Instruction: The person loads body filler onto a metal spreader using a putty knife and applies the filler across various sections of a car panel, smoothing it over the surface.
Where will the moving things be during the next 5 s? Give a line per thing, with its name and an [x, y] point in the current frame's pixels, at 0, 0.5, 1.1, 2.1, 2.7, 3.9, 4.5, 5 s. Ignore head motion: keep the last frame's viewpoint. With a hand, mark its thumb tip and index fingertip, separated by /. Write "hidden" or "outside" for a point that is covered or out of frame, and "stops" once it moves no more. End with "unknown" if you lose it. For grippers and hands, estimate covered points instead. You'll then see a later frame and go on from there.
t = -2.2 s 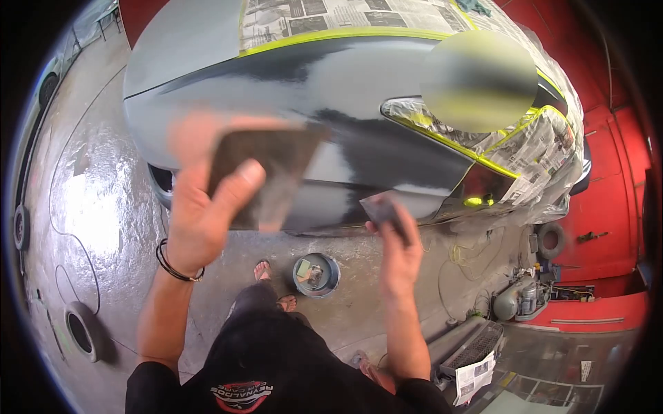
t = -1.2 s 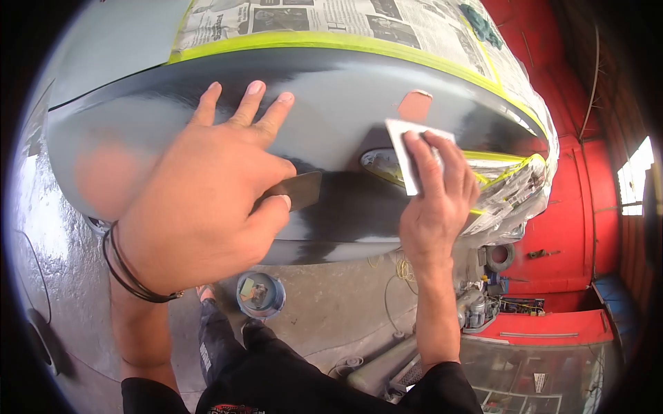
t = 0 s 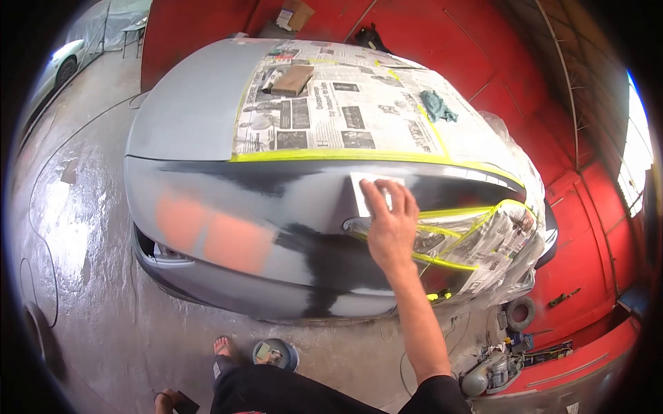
small shiny metal spreader: [376, 194] [375, 190] [373, 228] [377, 227] [378, 190] [478, 189] [398, 193] [392, 220]
right hand: [374, 207]/[367, 183] [385, 206]/[371, 180] [376, 242]/[363, 219] [373, 237]/[367, 218] [394, 206]/[378, 179] [476, 199]/[477, 169] [403, 213]/[390, 183] [397, 235]/[386, 210]

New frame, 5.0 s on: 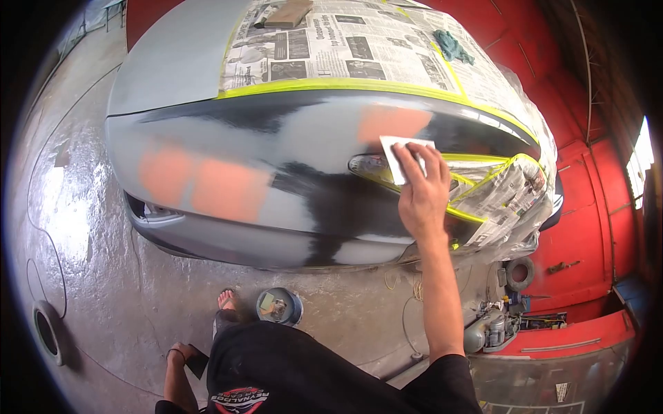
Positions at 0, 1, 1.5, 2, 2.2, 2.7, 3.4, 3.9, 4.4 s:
large dark metal putty blade: [196, 360] [192, 356] [194, 351] [253, 265] [298, 246] [262, 259] [247, 300] [249, 303] [234, 294]
small shiny metal spreader: [406, 159] [412, 160] [414, 150] [336, 254] [325, 286] [401, 129] [404, 177] [400, 173] [394, 175]
left hand: [194, 354]/[187, 352] [192, 349]/[184, 347] [193, 341]/[186, 339] [239, 261]/[246, 246] [284, 240]/[297, 233] [242, 249]/[256, 236] [228, 293]/[238, 281] [232, 298]/[242, 289] [220, 286]/[229, 276]
right hand: [411, 177]/[399, 147] [416, 179]/[405, 148] [420, 167]/[406, 139] [342, 284]/[335, 270] [323, 311]/[306, 301] [410, 147]/[393, 113] [402, 189]/[387, 162] [402, 181]/[394, 162] [394, 182]/[385, 163]

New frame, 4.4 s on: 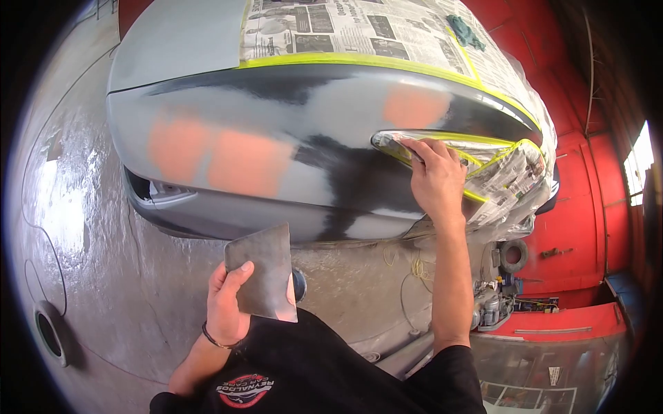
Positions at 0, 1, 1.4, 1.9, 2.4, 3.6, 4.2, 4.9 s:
large dark metal putty blade: [262, 273] [295, 231] [337, 229] [348, 268] [344, 283] [346, 326] [355, 325] [362, 320]
small shiny metal spreader: [416, 152] [387, 208] [397, 235] [413, 107] [444, 123] [444, 136] [428, 249] [396, 332]
left hand: [246, 266]/[256, 254] [280, 225]/[288, 214] [320, 228]/[319, 210] [335, 274]/[328, 257] [331, 289]/[327, 275] [337, 337]/[325, 324] [349, 341]/[334, 326] [363, 329]/[346, 319]
right hand: [417, 158]/[409, 140] [387, 225]/[385, 193] [394, 252]/[393, 232] [415, 126]/[394, 122] [455, 134]/[431, 134] [441, 148]/[434, 135] [425, 260]/[418, 267] [395, 346]/[397, 348]

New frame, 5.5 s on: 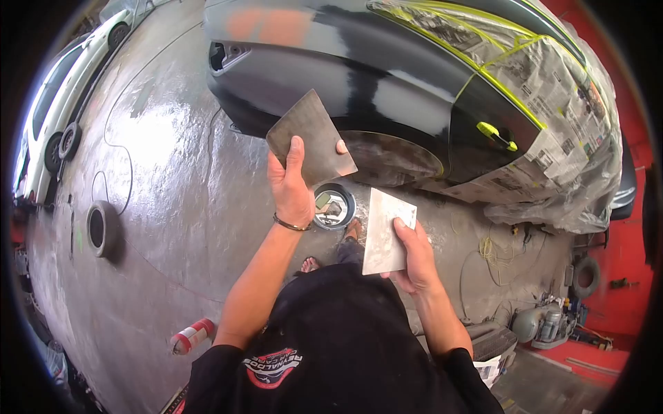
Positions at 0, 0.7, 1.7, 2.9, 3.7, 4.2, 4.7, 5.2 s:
large dark metal putty blade: [312, 140] [387, 200] [307, 259] [308, 254] stops
small shiny metal spreader: [388, 231] [394, 229] [419, 123] [412, 123] [424, 107] [425, 112] [419, 115] [420, 105]
left hand: [295, 141]/[292, 124] [389, 197]/[383, 187] [311, 263]/[300, 266] [315, 263]/[304, 267] [317, 259]/[307, 263] stops
right hand: [396, 218]/[385, 211] [398, 243]/[382, 225] [422, 134]/[420, 112] [411, 130]/[407, 114] [418, 114]/[417, 97] [421, 124]/[419, 103] [418, 130]/[415, 106] [415, 115]/[414, 94]

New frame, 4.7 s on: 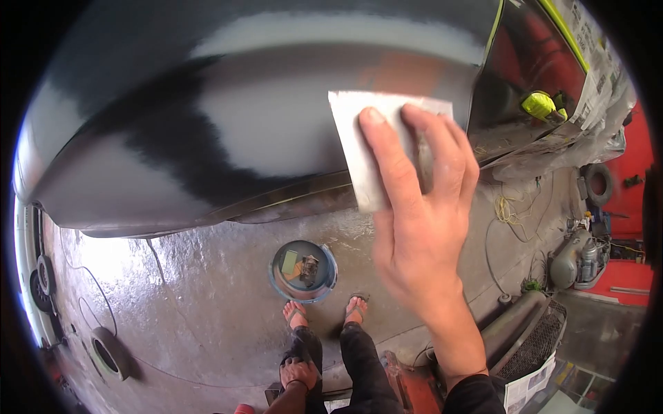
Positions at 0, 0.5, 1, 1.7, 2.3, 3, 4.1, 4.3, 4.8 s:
small shiny metal spreader: [391, 147] [383, 105] [416, 139] [402, 145] [415, 109] [410, 114] [411, 103] [393, 182] [415, 102]
right hand: [401, 190]/[368, 124] [375, 137]/[345, 79] [412, 173]/[392, 117] [400, 170]/[376, 125] [413, 145]/[393, 84] [413, 153]/[390, 85] [407, 153]/[385, 79] [397, 217]/[372, 157] [417, 143]/[396, 67]

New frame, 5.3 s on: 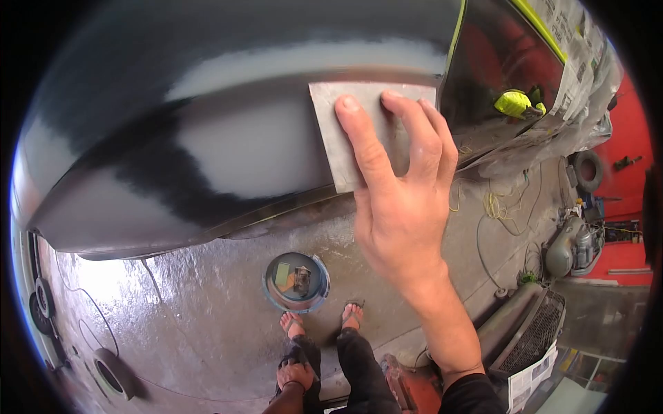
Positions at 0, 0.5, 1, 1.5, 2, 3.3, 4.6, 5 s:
large dark metal putty blade: [298, 357] [298, 358] [297, 362] [303, 366] [300, 365] [300, 362] [298, 363] [327, 369]
small shiny metal spreader: [372, 135] [385, 133] [369, 169] [375, 115] [390, 137] [381, 123] [342, 200] [411, 394]
left hand: [309, 364]/[299, 366] [308, 366]/[299, 370] [307, 370]/[299, 375] [314, 375]/[306, 378] [310, 374]/[302, 377] [309, 370]/[301, 374] [306, 369]/[299, 374] [312, 367]/[302, 353]
right hand: [378, 171]/[348, 108] [395, 173]/[358, 107] [374, 200]/[341, 156] [381, 164]/[339, 98] [385, 168]/[358, 117] [384, 161]/[348, 101] [353, 228]/[319, 182] [418, 401]/[406, 387]

